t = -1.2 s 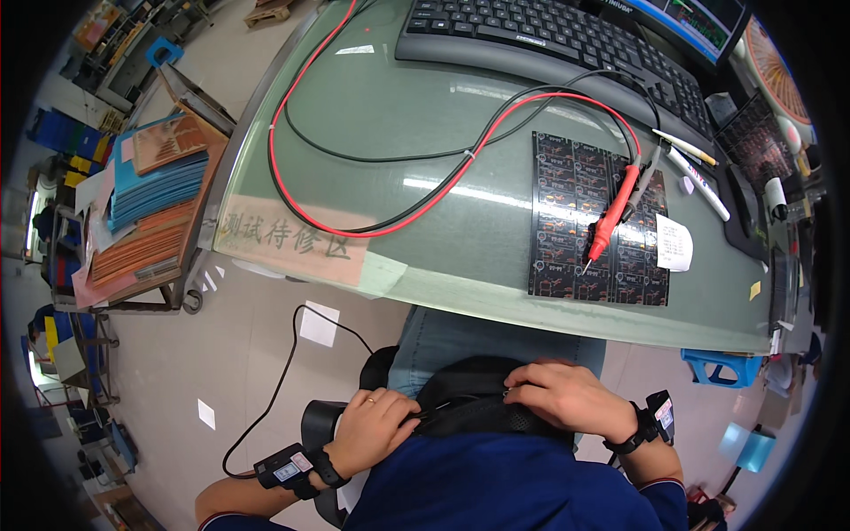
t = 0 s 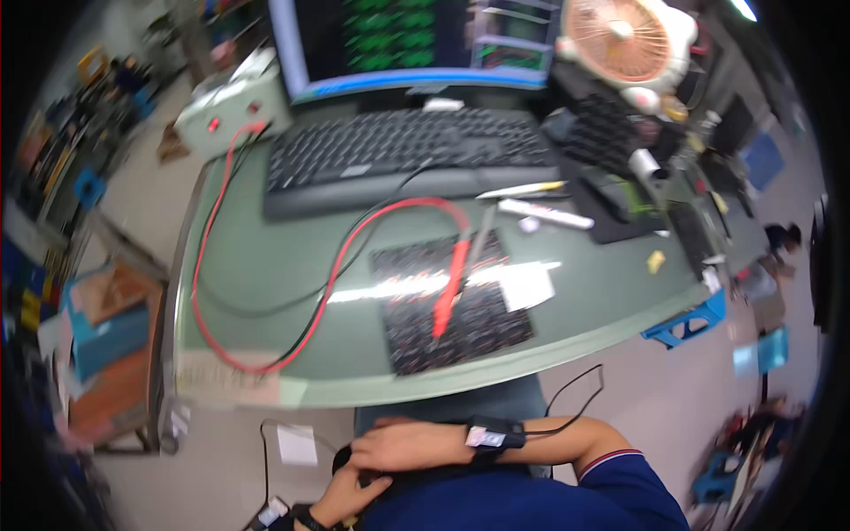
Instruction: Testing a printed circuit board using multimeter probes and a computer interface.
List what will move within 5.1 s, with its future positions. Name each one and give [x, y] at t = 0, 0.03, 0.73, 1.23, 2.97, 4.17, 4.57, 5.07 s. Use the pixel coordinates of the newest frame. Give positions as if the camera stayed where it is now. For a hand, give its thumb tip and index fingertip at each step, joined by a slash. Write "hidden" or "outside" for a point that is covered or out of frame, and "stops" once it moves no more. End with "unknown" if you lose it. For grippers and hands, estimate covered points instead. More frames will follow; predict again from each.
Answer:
red and gray multimeter probes: [456, 281] [456, 281] [456, 281] [456, 281] [456, 281] [420, 176] [358, 174] [276, 157]
white pen-shaped tool with yellow tip: [521, 190] [521, 190] [521, 190] [521, 190] [521, 190] [518, 190] [583, 177] [554, 252]
left hand: [386, 475]/[380, 461] [384, 471]/[379, 458] [371, 424]/[372, 414] [375, 419]/[376, 408] [352, 452]/[354, 447] [417, 190]/[416, 200] [350, 171]/[358, 176] [245, 111]/[264, 132]
right hand: [384, 462]/[375, 455] [380, 461]/[371, 454] [385, 435]/[377, 415] [397, 440]/[391, 420] [552, 420]/[548, 403] [547, 196]/[543, 189] [562, 179]/[574, 169] [516, 256]/[506, 225]

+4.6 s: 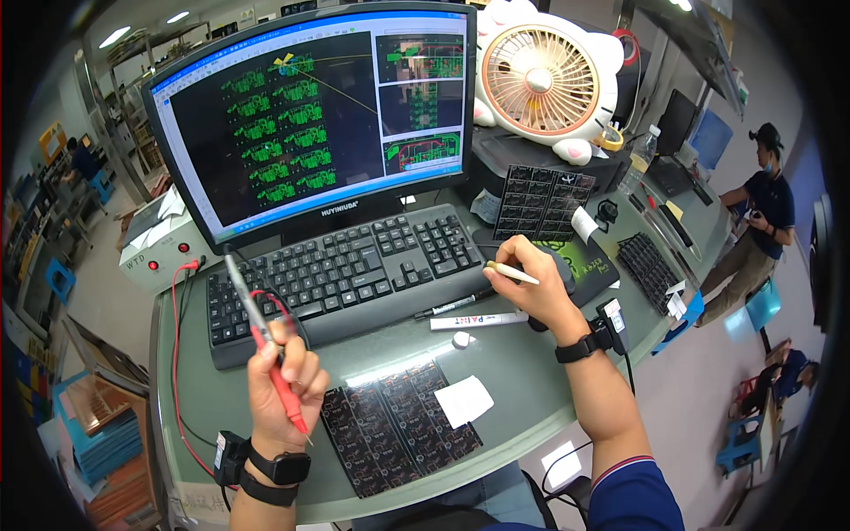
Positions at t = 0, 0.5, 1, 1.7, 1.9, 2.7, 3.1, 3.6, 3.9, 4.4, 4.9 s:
red and gray multimeter probes: [272, 358] [183, 405] [221, 385] [338, 372] [340, 370] [357, 382] stops
white pen-shaped tool with yellow tip: [513, 272] [483, 369] [443, 377] [467, 311] [468, 313] [470, 307] [498, 262] [473, 267] [473, 243] [467, 279] [471, 264]
left hand: [269, 340]/[279, 341] [160, 311]/[181, 334] [240, 316]/[280, 342] [331, 345]/[376, 354] [355, 363]/[384, 362] [404, 394]/[412, 391] [400, 390]/[406, 388] [403, 385]/[408, 384] stops
right hand: [492, 273]/[503, 262] [448, 380]/[432, 352] [414, 403]/[404, 368] [433, 302]/[438, 290] [434, 303]/[439, 294] [437, 297]/[443, 289] [469, 242]/[465, 242] [448, 253]/[445, 252] [451, 227]/[452, 225] [444, 269]/[439, 262] [450, 250]/[447, 240]

